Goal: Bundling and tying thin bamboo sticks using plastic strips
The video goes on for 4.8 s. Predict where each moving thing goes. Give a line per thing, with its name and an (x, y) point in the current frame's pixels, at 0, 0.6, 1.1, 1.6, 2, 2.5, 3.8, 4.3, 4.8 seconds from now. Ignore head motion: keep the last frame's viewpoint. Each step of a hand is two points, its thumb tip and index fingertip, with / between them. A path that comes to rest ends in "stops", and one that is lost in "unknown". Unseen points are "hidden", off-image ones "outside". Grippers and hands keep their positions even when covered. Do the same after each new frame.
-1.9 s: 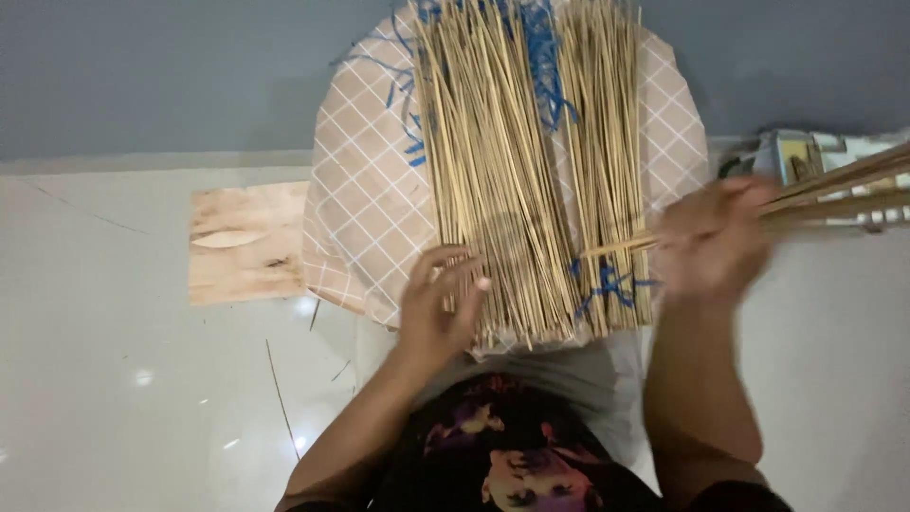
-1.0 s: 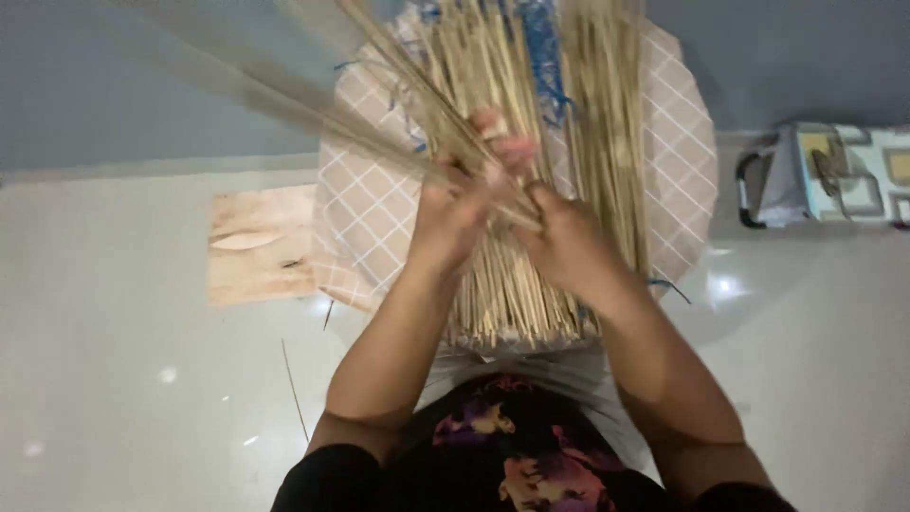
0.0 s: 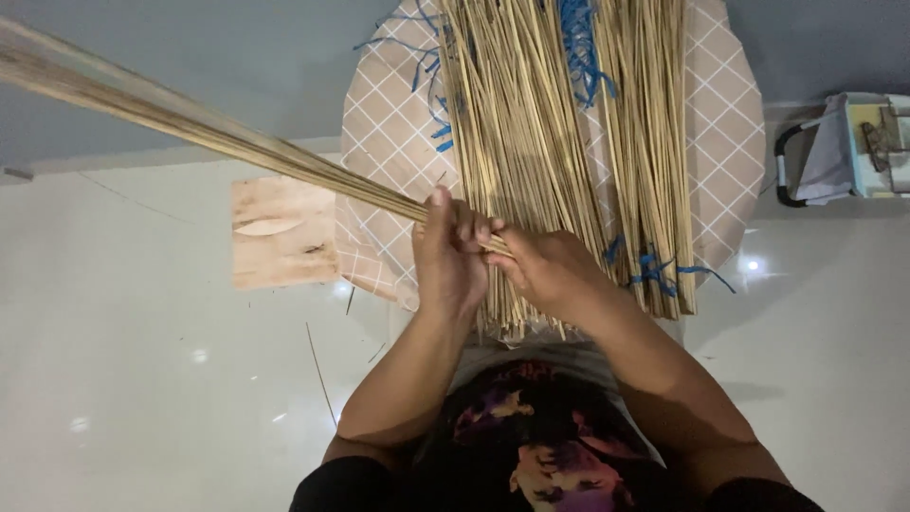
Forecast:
bundle of thin bamboo sticks: (263, 154) (254, 169) (249, 195) (254, 227) (244, 268) (264, 131) (323, 300) (342, 291) (438, 324)
blue plastic strip: hidden hidden hidden hidden hidden hidden (414, 18) (417, 70) (490, 266)
left hand: (430, 190)/(449, 229) (394, 207)/(423, 238) (389, 207)/(422, 244) (426, 220)/(468, 265) (417, 250)/(448, 301) (467, 275)/(443, 216) (362, 226)/(366, 247) (405, 257)/(404, 267) (507, 285)/(513, 229)
right hand: (502, 258)/(503, 231) (486, 298)/(479, 285) (485, 273)/(488, 276) (562, 216)/(512, 193) (475, 303)/(473, 232) (481, 316)/(476, 335) (431, 43)/(431, 43) (423, 78)/(423, 85) (533, 242)/(527, 251)

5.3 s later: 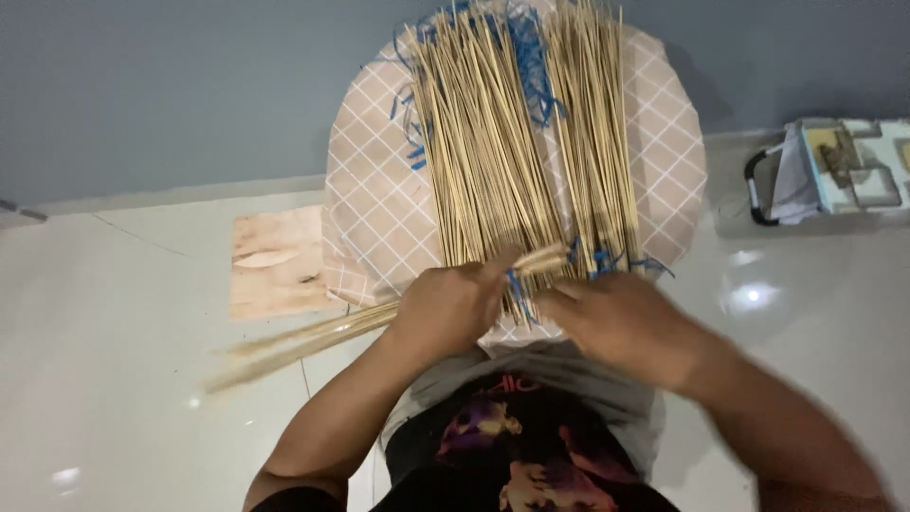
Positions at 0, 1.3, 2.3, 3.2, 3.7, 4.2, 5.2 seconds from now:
bundle of thin bamboo sticks: (391, 313) (332, 269) (483, 101) (513, 125) stops
blue plastic strip: (516, 287) (471, 258) (581, 270) (530, 248) (531, 254) (524, 257) (522, 275)
left hand: (503, 286)/(510, 257) (454, 254)/(463, 248) (556, 270)/(571, 239) (522, 244)/(523, 235) (522, 254)/(525, 243) (522, 252)/(527, 241) (518, 269)/(510, 257)
right hand: (561, 303)/(545, 303) (474, 279)/(465, 277) (565, 279)/(560, 283) (540, 274)/(531, 259) (541, 250)/(542, 250) (530, 268)/(525, 255) (537, 278)/(531, 271)

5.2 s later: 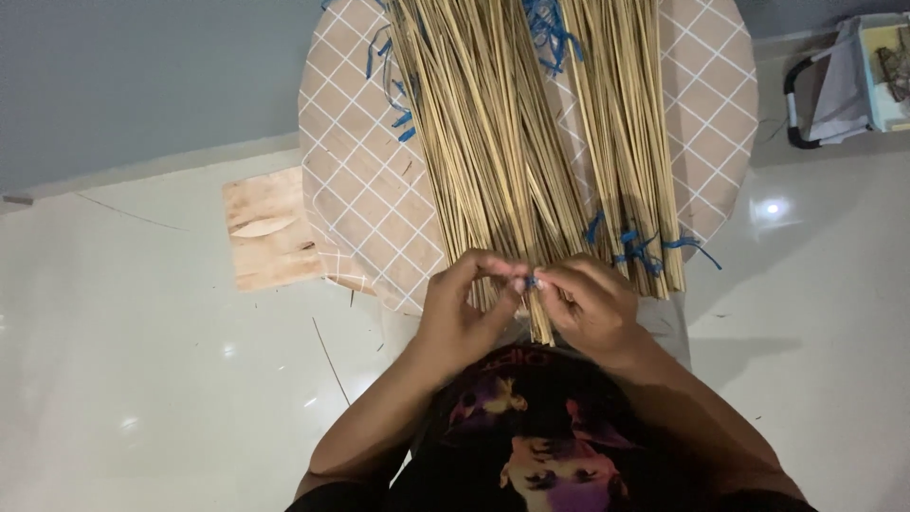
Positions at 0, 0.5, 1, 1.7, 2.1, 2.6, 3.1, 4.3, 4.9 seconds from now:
bundle of thin bamboo sticks: (512, 156) (512, 156) (512, 156) (507, 161) (446, 177) (167, 82) (427, 71) (651, 128) (651, 128)
blue plastic strip: (529, 282) (531, 278) (533, 273) (515, 296) (483, 341) hidden hidden (686, 255) (686, 255)
small bunch of thin bamboo sticks: hidden hidden hidden hidden hidden hidden hidden (417, 190) (473, 171)
left hand: (523, 282)/(512, 270) (526, 277)/(528, 271) (486, 279)/(507, 268) (520, 238)/(546, 252) (486, 302)/(500, 324) (370, 192)/(373, 183) (541, 278)/(546, 233) (423, 233)/(431, 243) (464, 255)/(480, 262)
right hand: (547, 278)/(540, 271) (549, 283)/(535, 269) (584, 297)/(568, 273) (544, 318)/(532, 312) (565, 326)/(556, 307) (557, 321)/(550, 311) (527, 315)/(516, 310) (730, 242)/(726, 241) (565, 265)/(549, 235)

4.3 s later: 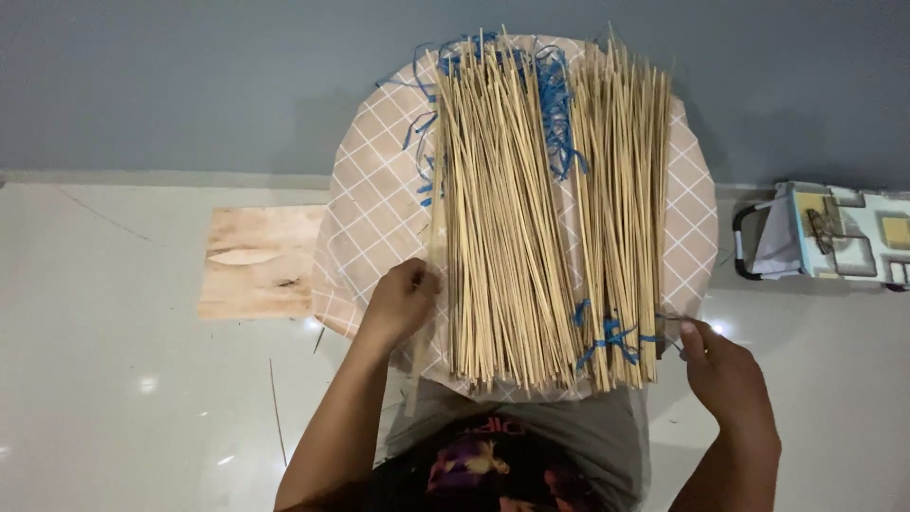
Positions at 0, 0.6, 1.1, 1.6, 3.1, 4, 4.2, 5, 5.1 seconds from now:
small bunch of thin bamboo sticks: (431, 242) (494, 232) (513, 211) (591, 221) (673, 279) (796, 222) (825, 241) (646, 183) (677, 254)
left hand: (430, 280)/(434, 291) (476, 303)/(486, 313) (488, 309)/(496, 324) (498, 316)/(510, 329) (537, 462)/(553, 363) (477, 281)/(471, 279) (452, 270)/(458, 273) (488, 301)/(505, 297) (468, 293)/(488, 292)
right hand: (690, 327)/(685, 326) (560, 326)/(547, 298) (589, 276)/(578, 279) (546, 296)/(533, 295) (686, 258)/(649, 273) (742, 221)/(720, 242) (772, 227)/(761, 237) (521, 271)/(508, 267) (551, 258)/(535, 266)

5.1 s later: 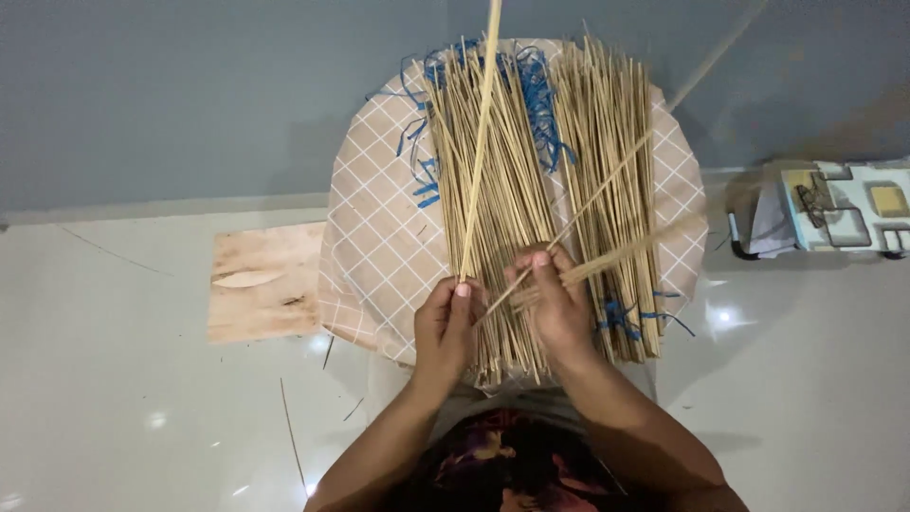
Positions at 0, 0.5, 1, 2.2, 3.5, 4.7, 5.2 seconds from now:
small bunch of thin bamboo sticks: (661, 235) (675, 226) (715, 247) (813, 255) (625, 187) (817, 245) (786, 202)
left hand: (462, 287)/(482, 285) (471, 292)/(488, 278) (483, 290)/(485, 263) (382, 309)/(387, 312) (516, 316)/(506, 301) (460, 257)/(446, 267) (453, 265)/(447, 260)
right hand: (540, 247)/(526, 257) (548, 258)/(531, 263) (674, 239)/(655, 232) (784, 230)/(761, 255) (515, 282)/(520, 280) (786, 228)/(761, 234) (722, 219)/(718, 230)

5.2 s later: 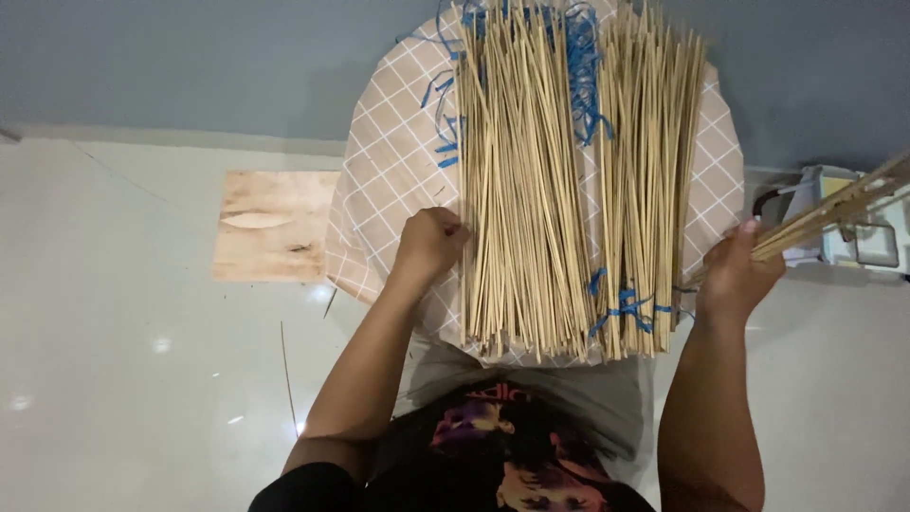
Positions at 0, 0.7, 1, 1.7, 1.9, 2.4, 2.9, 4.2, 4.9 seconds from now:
small bunch of thin bamboo sticks: (825, 213) (829, 263) (583, 145) (594, 151) (582, 151) (612, 159) (909, 208) (822, 234) (847, 216)
left hand: (461, 235)/(455, 229) (434, 222)/(440, 234) (502, 244)/(498, 245) (478, 238)/(487, 232) (469, 233)/(479, 225) (499, 263)/(453, 199) (462, 250)/(439, 252) (433, 244)/(430, 231) (448, 254)/(461, 249)
right hand: (751, 224)/(744, 234) (752, 251)/(760, 249) (501, 287)/(508, 259) (501, 281)/(504, 279) (516, 269)/(509, 285) (545, 275)/(529, 291) (894, 178)/(868, 197) (767, 221)/(753, 231) (693, 236)/(660, 252)

